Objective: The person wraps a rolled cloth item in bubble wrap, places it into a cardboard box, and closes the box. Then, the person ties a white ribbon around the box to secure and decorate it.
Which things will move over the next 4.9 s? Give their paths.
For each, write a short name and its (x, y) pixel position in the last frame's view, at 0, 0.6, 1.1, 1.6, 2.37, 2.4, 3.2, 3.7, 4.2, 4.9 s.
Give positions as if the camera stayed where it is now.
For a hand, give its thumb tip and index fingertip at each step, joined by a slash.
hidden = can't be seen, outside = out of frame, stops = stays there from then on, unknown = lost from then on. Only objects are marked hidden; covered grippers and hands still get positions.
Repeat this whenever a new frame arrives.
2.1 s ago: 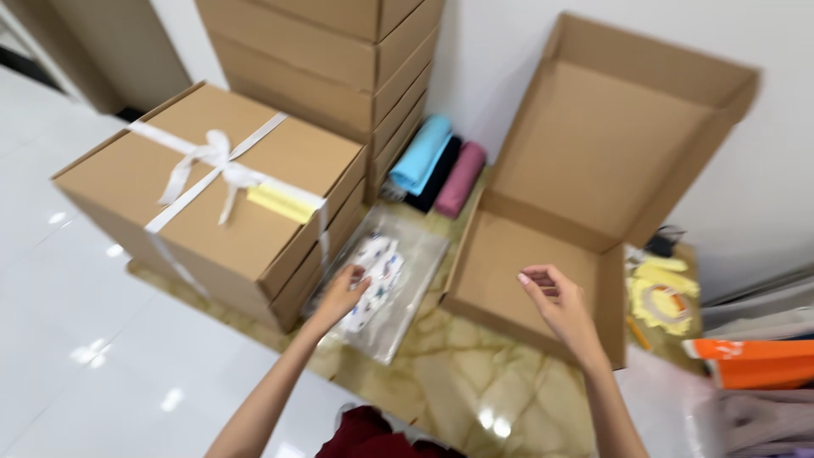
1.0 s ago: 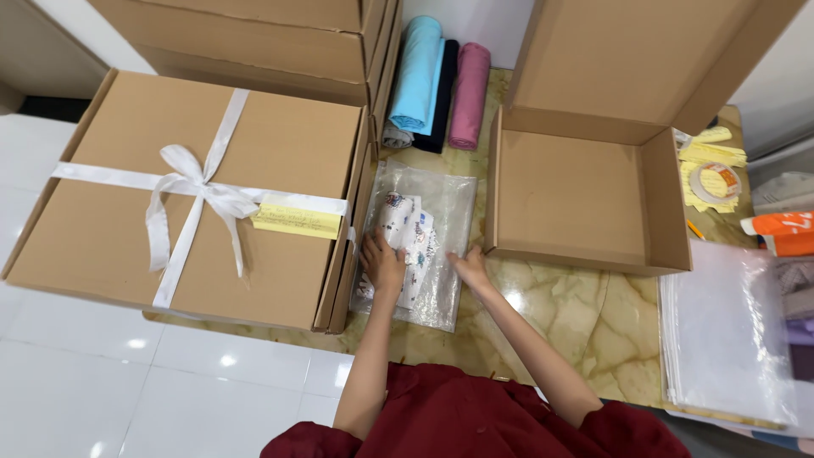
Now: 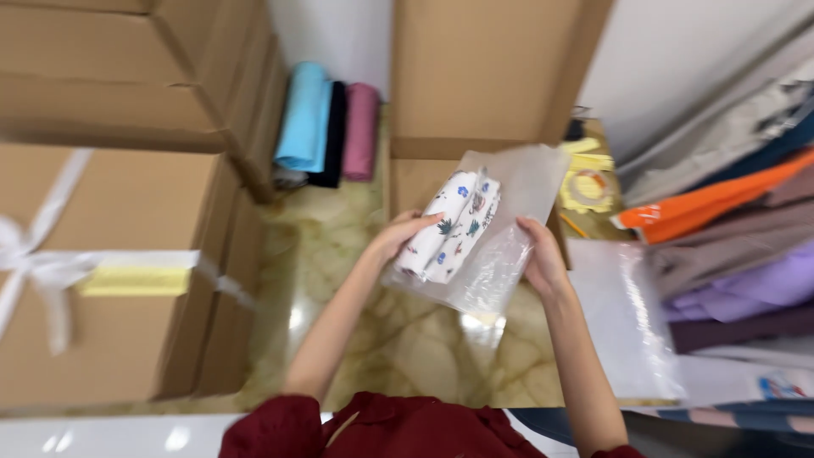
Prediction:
clear plastic bag with rolled patterned cloth: (473, 229) (474, 204) (465, 195) (461, 208) (461, 208) (461, 208) hidden hidden hidden hidden
brown cardboard box with hinged lid: (471, 146) (471, 146) (471, 146) (494, 180) (489, 201) (489, 202) (495, 246) (497, 250) (477, 257) (476, 255)
left hand: (446, 216)/(431, 217) (454, 203)/(453, 187) (436, 208)/(434, 195) (413, 144)/(412, 133) (402, 179)/(402, 179) (401, 181)/(400, 180) (417, 222)/(397, 214) (417, 273)/(401, 249) (389, 296)/(363, 306) (395, 295)/(374, 306)
right hand: (518, 219)/(516, 221) (483, 232)/(474, 243) (468, 224)/(460, 230) (557, 222)/(553, 205) (561, 246)/(552, 226) (560, 249)/(552, 228) (624, 246)/(581, 243) (569, 272)/(566, 256) (548, 287)/(558, 291) (551, 286)/(559, 294)

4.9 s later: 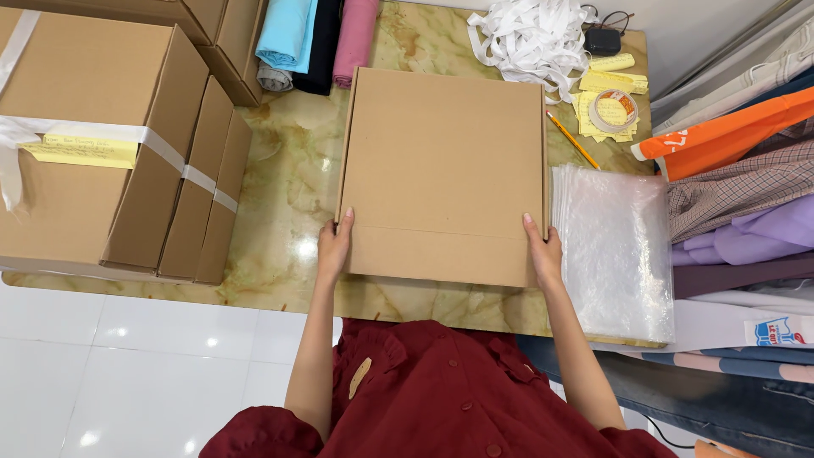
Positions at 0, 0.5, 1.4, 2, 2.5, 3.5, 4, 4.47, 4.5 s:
brown cardboard box with hinged lid: (445, 173) (445, 165) (441, 164) (426, 166) (425, 167) (418, 173) stops
left hand: (353, 206)/(340, 220) (348, 209)/(339, 215) (381, 183)/(368, 162) (451, 84)/(443, 82) (450, 73)/(443, 81) (444, 64)/(438, 86) (444, 63)/(439, 85) (445, 61)/(441, 79) (446, 60)/(442, 77)
right hand: (529, 216)/(540, 227) (421, 255)/(424, 207) (539, 175)/(536, 177) (554, 88)/(548, 88) (503, 73)/(502, 66) (512, 88)/(508, 93) (509, 80)/(513, 82) (507, 85)/(517, 66) (508, 84)/(519, 62)

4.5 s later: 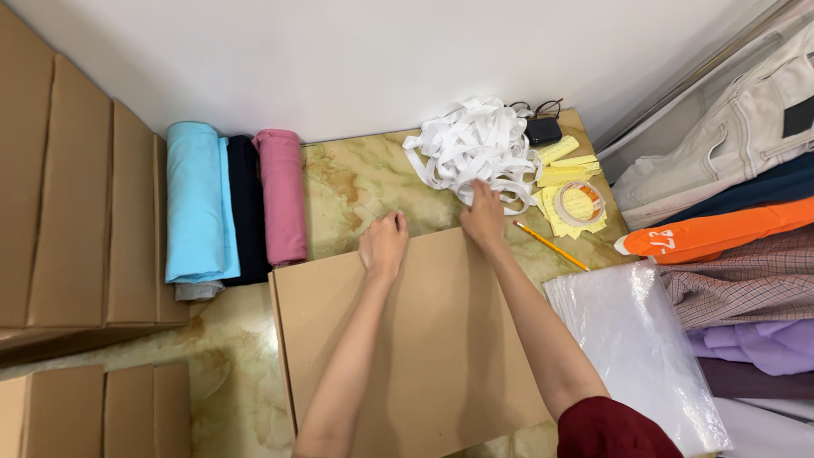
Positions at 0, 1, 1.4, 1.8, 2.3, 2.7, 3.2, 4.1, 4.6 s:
long white ribbon: hidden (506, 222) (500, 217) (578, 201) (546, 270) (529, 281) (557, 391) outside outside
left hand: (398, 216)/(398, 228) (506, 133)/(495, 133) (507, 137)/(500, 138) (488, 141)/(477, 142) (497, 138)/(475, 133) (506, 188)/(501, 168) (561, 377)/(566, 394) outside outside
right hand: (468, 210)/(472, 183) (513, 290)/(517, 290) (490, 183)/(502, 178) (622, 204)/(620, 171) (585, 264)/(582, 272) (571, 270)/(562, 266) (566, 331)/(558, 348) outside outside

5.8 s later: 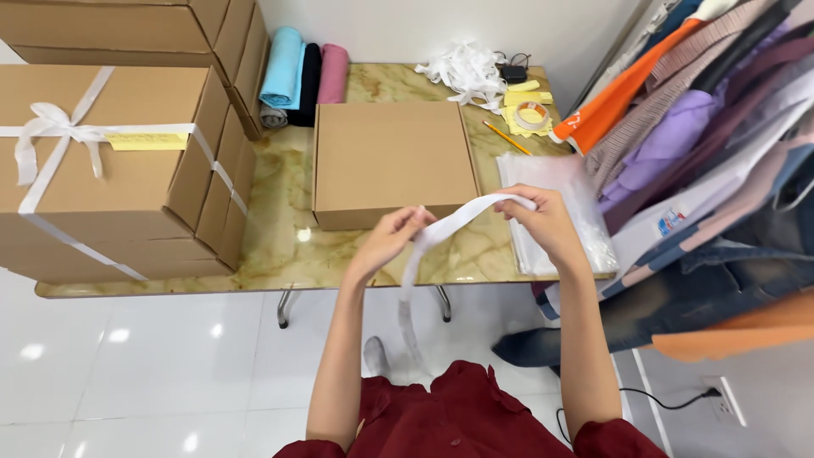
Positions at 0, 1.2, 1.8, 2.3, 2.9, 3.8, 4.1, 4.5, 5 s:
long white ribbon: (458, 218) (513, 285) (528, 345) (515, 310) (480, 342) (486, 313) (479, 327) (477, 320) (451, 302)
left hand: (423, 211)/(435, 217) (488, 302)/(497, 301) (516, 344)/(512, 365) (489, 292)/(480, 303) (494, 330)/(484, 344) (451, 296)/(445, 311) (481, 307)/(473, 322) (456, 312)/(445, 323) (380, 286)/(369, 308)
right hand: (498, 205)/(491, 194) (510, 296)/(503, 291) (534, 336)/(531, 310) (559, 301)/(568, 328) (479, 314)/(474, 328) (525, 290)/(538, 319) (481, 362)/(473, 311) (502, 306)/(506, 318) (525, 288)/(538, 304)

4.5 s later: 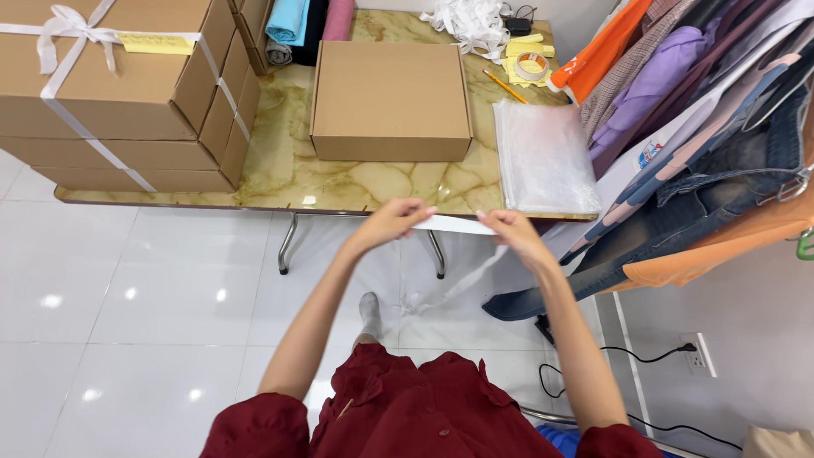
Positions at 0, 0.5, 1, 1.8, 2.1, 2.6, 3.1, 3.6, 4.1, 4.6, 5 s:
long white ribbon: (454, 224) (430, 204) (404, 193) (400, 173) (399, 130) (395, 105) (386, 87) (392, 91) (397, 99) (406, 111) (395, 95)
left hand: (433, 210)/(424, 222) (365, 183)/(354, 203) (348, 178)/(337, 195) (335, 155)/(323, 167) (336, 113)/(327, 123) (332, 92)/(325, 100) (315, 70)/(307, 81) (320, 82)/(313, 93) (318, 88)/(312, 99) (322, 100)/(312, 111) (299, 82)/(287, 84)
right hand: (480, 216)/(482, 228) (501, 198)/(512, 214) (471, 210)/(469, 205) (474, 193)/(470, 184) (472, 143)/(471, 140) (465, 118)/(466, 114) (457, 97)/(460, 89) (474, 93)/(479, 88) (476, 100)/(485, 102) (500, 104)/(491, 110) (496, 92)/(485, 102)

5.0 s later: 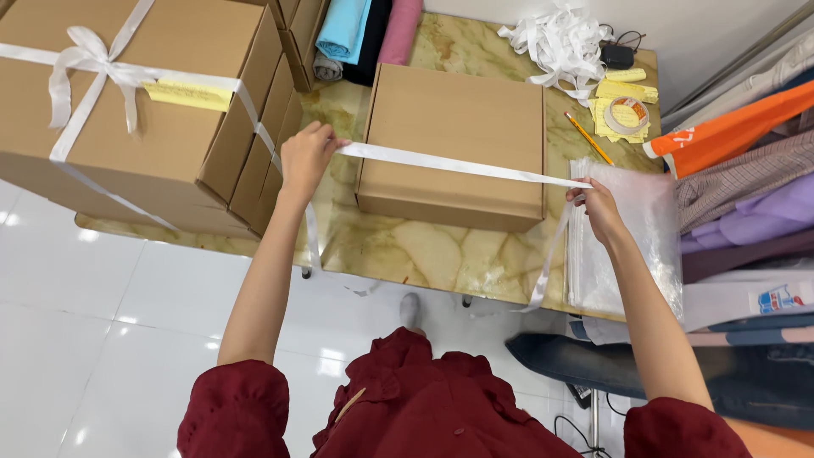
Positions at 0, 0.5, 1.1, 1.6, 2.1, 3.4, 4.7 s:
long white ribbon: (460, 167) (453, 157) (447, 148) stops
left hand: (347, 142)/(331, 144) (354, 133)/(342, 139) (352, 121)/(343, 129) (358, 124)/(347, 135) (354, 131)/(344, 139) (351, 127)/(346, 135) (353, 124)/(350, 135)
right hand: (587, 177)/(570, 182) (558, 165)/(562, 164) (543, 164)/(548, 168) (535, 138)/(533, 155) (526, 158)/(531, 159) (529, 156)/(533, 162) (531, 154)/(530, 164)

